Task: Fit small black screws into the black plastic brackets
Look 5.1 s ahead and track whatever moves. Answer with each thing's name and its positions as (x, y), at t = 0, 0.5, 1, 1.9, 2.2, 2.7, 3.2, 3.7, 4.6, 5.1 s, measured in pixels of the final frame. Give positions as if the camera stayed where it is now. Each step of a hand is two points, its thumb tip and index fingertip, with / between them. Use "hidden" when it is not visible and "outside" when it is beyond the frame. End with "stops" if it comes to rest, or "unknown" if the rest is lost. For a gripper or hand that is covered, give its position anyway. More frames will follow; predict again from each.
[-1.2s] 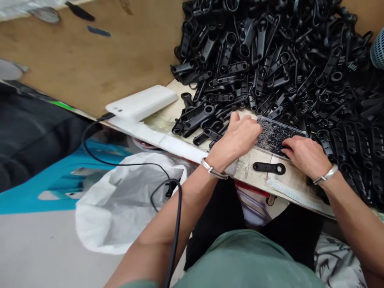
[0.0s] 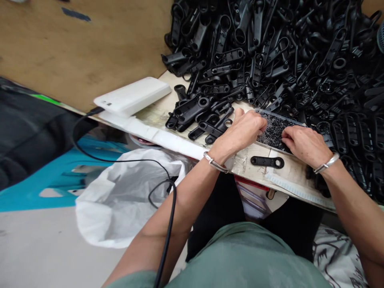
small black screw: hidden hidden (289, 144) (288, 148) (286, 150) (277, 151) (282, 164) (276, 166) hidden hidden
left hand: (200, 131)/(202, 137) (211, 136)/(210, 130) (226, 149)/(213, 137) (228, 154)/(214, 144) (228, 155)/(215, 146) (225, 155)/(221, 149) (204, 167)/(208, 164) (206, 168)/(210, 168) stops
right hand: (227, 139)/(226, 141) (231, 137)/(227, 140) (223, 149)/(223, 146) (224, 152)/(221, 150) (224, 152)/(220, 152) (225, 152)/(223, 154) (232, 166)/(228, 168) (226, 168)/(222, 169) (224, 171)/(225, 176) (225, 172)/(228, 182)

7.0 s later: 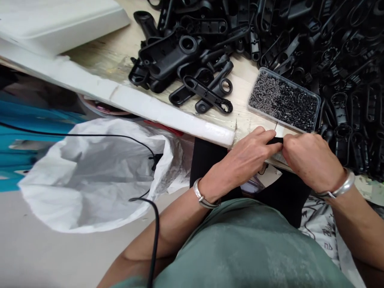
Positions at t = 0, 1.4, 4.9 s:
black plastic bracket: (275, 142) (311, 167) hidden
left hand: (212, 149)/(219, 153) (212, 159)/(234, 153) (213, 150)/(215, 129)
right hand: (235, 147)/(230, 151) (247, 147)/(241, 134) unknown

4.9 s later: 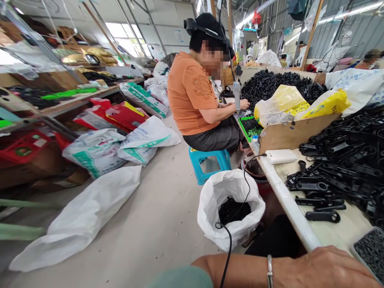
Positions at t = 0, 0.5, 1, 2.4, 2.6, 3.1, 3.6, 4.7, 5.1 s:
left hand: outside outside outside/(324, 278) outside/(319, 278) outside/(323, 284) outside outside/(311, 284) (301, 241)/(302, 251) (305, 240)/(305, 251)

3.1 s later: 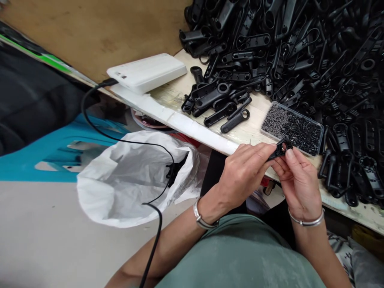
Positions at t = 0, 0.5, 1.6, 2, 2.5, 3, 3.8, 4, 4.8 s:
black plastic bracket: (278, 150) (270, 154) (272, 157) stops
small black screw: hidden hidden hidden hidden (311, 143) (315, 141) (307, 150) (307, 152) (303, 156)
left hand: (216, 159)/(221, 151) (212, 159)/(215, 151) (209, 125)/(211, 131) (212, 122)/(213, 130) (218, 123)/(219, 128) (227, 129)/(233, 125) (234, 148)/(232, 139) (233, 149)/(232, 140) (235, 156)/(232, 146)
right hand: (230, 150)/(229, 147) (233, 161)/(230, 153) (234, 134)/(230, 138) (239, 133)/(243, 134) (243, 139)/(243, 138) (244, 138)/(245, 134) (239, 150)/(238, 144) (240, 153)/(240, 148) (238, 155)/(236, 151)

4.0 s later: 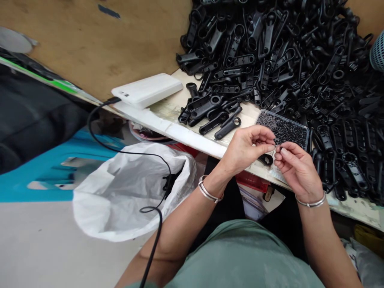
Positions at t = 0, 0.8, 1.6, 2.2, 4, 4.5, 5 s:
black plastic bracket: (265, 159) (265, 159) hidden hidden hidden hidden (252, 149)
small black screw: (277, 146) (275, 149) (271, 154) (270, 154) hidden hidden hidden
left hand: (219, 149)/(217, 141) (221, 155)/(218, 146) (219, 158)/(221, 151) (217, 159)/(222, 150) unknown
right hand: (224, 152)/(226, 148) (223, 154)/(222, 150) (220, 157)/(221, 155) (218, 158)/(219, 155) unknown

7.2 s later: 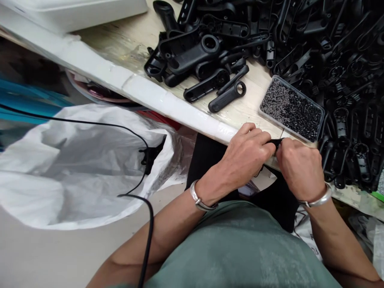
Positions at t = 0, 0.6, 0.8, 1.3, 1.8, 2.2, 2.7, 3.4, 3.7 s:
black plastic bracket: (275, 143) (312, 152) (318, 157) outside (377, 135) hidden hidden hidden hidden
black plastic bracket: (227, 97) (227, 97) (227, 97) (227, 97) (237, 109) (249, 103) (298, 120) (285, 151) (287, 153)
left hand: (213, 146)/(208, 155) (224, 153)/(221, 160) (228, 159)/(226, 164) (217, 147)/(225, 136) (178, 100)/(171, 106) (173, 104)/(172, 107) (220, 120)/(219, 129) (220, 149)/(233, 142) (222, 150)/(234, 143)
right hand: (233, 147)/(228, 151) (240, 150)/(246, 135) (241, 149)/(246, 139) (304, 141)/(306, 118) (293, 116)/(292, 99) (276, 120)/(282, 108) (257, 131)/(257, 97) (243, 144)/(234, 136) (240, 149)/(235, 136)

